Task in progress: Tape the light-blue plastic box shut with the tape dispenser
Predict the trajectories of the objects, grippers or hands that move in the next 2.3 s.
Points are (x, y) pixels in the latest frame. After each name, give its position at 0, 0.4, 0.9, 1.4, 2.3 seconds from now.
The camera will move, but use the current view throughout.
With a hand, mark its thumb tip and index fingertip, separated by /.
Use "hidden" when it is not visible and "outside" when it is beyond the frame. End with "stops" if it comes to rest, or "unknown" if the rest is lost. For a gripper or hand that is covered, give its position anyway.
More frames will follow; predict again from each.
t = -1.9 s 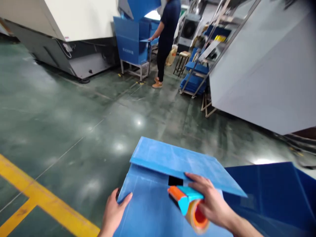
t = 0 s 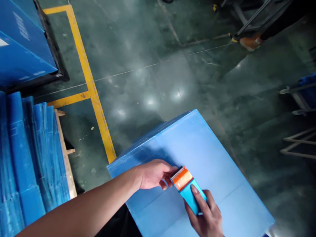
teal and orange tape dispenser: (189, 190) (190, 190) (188, 190) (168, 156) (167, 159)
left hand: (182, 170)/(179, 179) (183, 177)/(177, 179) (150, 128)/(147, 134) (145, 121)/(144, 125) (160, 124)/(158, 122)
right hand: (189, 201)/(195, 190) (191, 202)/(197, 192) (191, 206)/(193, 189) (170, 171)/(171, 151) (169, 171)/(168, 152)

